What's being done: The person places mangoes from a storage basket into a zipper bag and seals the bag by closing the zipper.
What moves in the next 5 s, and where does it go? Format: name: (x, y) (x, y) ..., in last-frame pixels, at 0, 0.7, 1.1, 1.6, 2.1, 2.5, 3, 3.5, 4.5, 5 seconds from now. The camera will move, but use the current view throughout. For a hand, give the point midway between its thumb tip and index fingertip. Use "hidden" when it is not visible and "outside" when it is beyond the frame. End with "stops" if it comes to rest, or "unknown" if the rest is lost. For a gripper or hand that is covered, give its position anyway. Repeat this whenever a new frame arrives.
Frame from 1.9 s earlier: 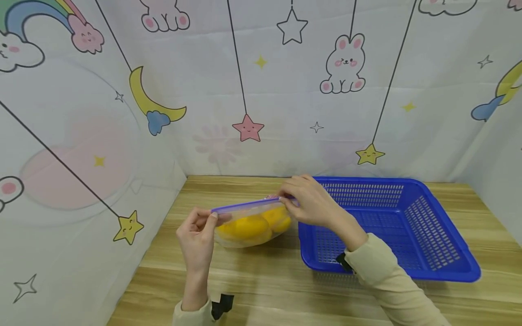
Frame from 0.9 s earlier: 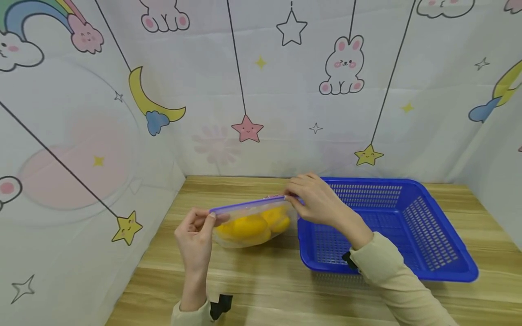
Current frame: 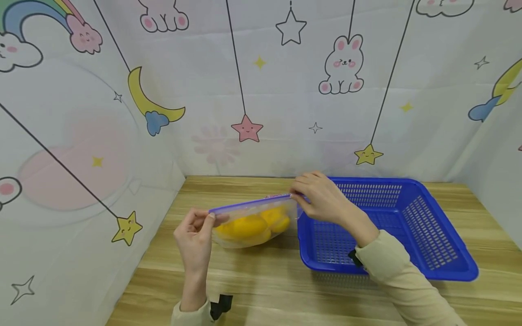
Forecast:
right hand: (286, 196) (291, 195) (294, 195) (297, 194) (302, 193) (306, 193) (308, 192) (311, 191) (286, 200) (281, 206)

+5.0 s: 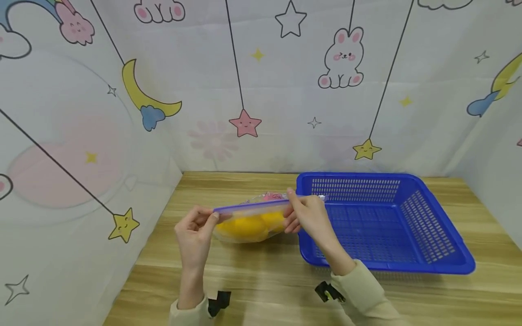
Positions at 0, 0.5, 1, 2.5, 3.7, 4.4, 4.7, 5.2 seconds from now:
clear printed zipper bag of mangoes: (254, 220) (258, 220) (259, 222) (263, 220) (261, 222) (255, 223) (249, 223) (243, 225)
left hand: (216, 211) (224, 221) (228, 224) (240, 218) (244, 221) (234, 230) (230, 236) (228, 245)
right hand: (281, 202) (282, 212) (283, 212) (284, 210) (280, 206) (274, 198) (269, 198) (261, 194)

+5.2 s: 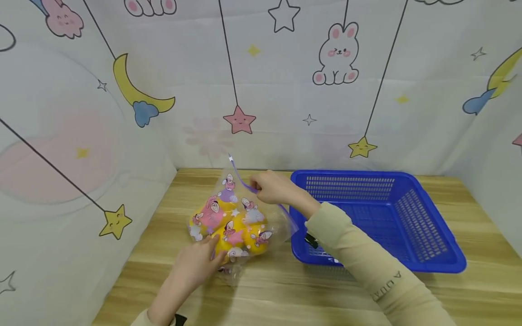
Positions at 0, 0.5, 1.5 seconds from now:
right hand: (253, 192) (245, 185) unknown

